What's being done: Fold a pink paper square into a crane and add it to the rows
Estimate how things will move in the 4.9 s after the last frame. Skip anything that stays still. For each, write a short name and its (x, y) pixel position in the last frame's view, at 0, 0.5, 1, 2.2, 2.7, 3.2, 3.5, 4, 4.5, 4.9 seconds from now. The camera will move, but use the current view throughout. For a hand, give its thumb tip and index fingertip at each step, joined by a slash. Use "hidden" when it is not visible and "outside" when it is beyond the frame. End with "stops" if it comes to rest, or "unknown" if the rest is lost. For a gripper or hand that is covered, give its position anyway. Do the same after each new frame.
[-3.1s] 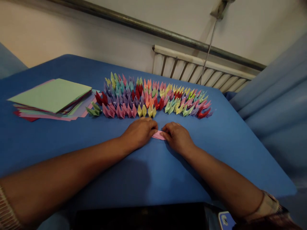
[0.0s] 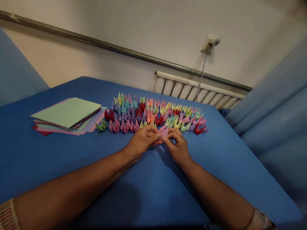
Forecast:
pink folded paper crane: (162, 134) (166, 138) (166, 139) (165, 143) (165, 144) (165, 142) (167, 142) (166, 141) (160, 138) (163, 137)
left hand: (165, 135)/(159, 133) (166, 139)/(165, 142) (167, 138)/(165, 144) (167, 140)/(166, 146) (168, 141)/(166, 147) (166, 140)/(164, 147) (169, 144)/(166, 147) (169, 140)/(165, 144) (164, 135)/(161, 134) (166, 137)/(163, 132)
right hand: (164, 138)/(165, 140) (166, 137)/(166, 138) (168, 139)/(168, 133) (167, 139)/(168, 140) (168, 139)/(169, 141) (167, 139)/(167, 141) (171, 134)/(168, 141) (169, 135)/(168, 142) (164, 138)/(167, 137) (162, 139)/(166, 146)

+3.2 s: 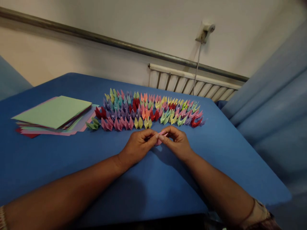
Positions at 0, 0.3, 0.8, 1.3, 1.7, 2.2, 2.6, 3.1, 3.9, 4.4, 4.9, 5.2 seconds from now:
pink folded paper crane: (160, 138) (162, 138) (160, 137) (155, 134) (158, 133) (158, 136) (161, 135) (159, 134) (159, 135) (158, 135) (158, 133) (159, 131)
left hand: (160, 136)/(160, 143) (164, 139)/(162, 142) (164, 136)/(160, 140) (159, 131)/(156, 130) (160, 133)/(158, 128) (158, 134)/(154, 128) (159, 137)/(161, 134) (159, 131)/(157, 132) (160, 133)/(157, 137) (159, 132)/(157, 134) stops
right hand: (161, 135)/(162, 137) (165, 129)/(163, 137) (163, 130)/(164, 138) (158, 134)/(162, 132) (157, 135)/(162, 142) (158, 133)/(162, 140) (163, 129)/(165, 137) (160, 133)/(160, 127) (161, 133)/(161, 135) (159, 134)/(158, 132) stops

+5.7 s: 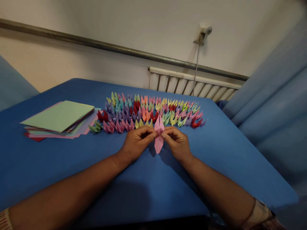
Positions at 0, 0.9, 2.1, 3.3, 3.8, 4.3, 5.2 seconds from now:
pink folded paper crane: (159, 135) (159, 139) (157, 145) (162, 133) (156, 136) (154, 136) (159, 135)
right hand: (162, 135)/(162, 137) (160, 135)/(163, 139) (156, 141)/(161, 145) (162, 137)/(162, 138) (161, 139)/(153, 134) (158, 140)/(155, 132) (163, 136)/(161, 133)

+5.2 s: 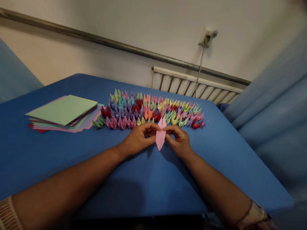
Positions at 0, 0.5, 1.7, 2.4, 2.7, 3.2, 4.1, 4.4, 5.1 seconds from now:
pink folded paper crane: (161, 133) (161, 126) (161, 131) (161, 131) (162, 135) (163, 134) (163, 134) (162, 135) (160, 138)
left hand: (162, 138)/(162, 132) (161, 131)/(159, 134) (163, 134)/(158, 136) (163, 135)/(156, 138) (163, 137)/(156, 140) (163, 136)/(157, 139) (161, 131)/(158, 132) (162, 133)/(159, 134) (159, 135)/(160, 134)
right hand: (165, 135)/(163, 132) (163, 133)/(165, 134) (162, 134)/(162, 138) (161, 133)/(163, 139) (163, 131)/(165, 142) (165, 130)/(167, 142) (164, 132)/(165, 139) (162, 133)/(162, 134) (160, 134)/(161, 140)

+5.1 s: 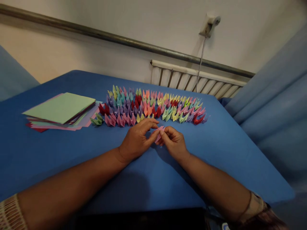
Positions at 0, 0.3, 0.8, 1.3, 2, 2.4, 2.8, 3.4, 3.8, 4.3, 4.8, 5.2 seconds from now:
pink folded paper crane: (160, 135) (159, 135) (158, 135) (158, 136) (157, 136) (157, 137) (157, 138) (155, 137) (155, 139) (158, 136) stops
left hand: (158, 132)/(160, 130) (160, 129)/(161, 131) (160, 128)/(160, 131) (161, 129)/(160, 132) (161, 129)/(160, 132) (161, 130)/(160, 133) (162, 130)/(160, 134) (159, 125)/(159, 133) (162, 130)/(158, 134) stops

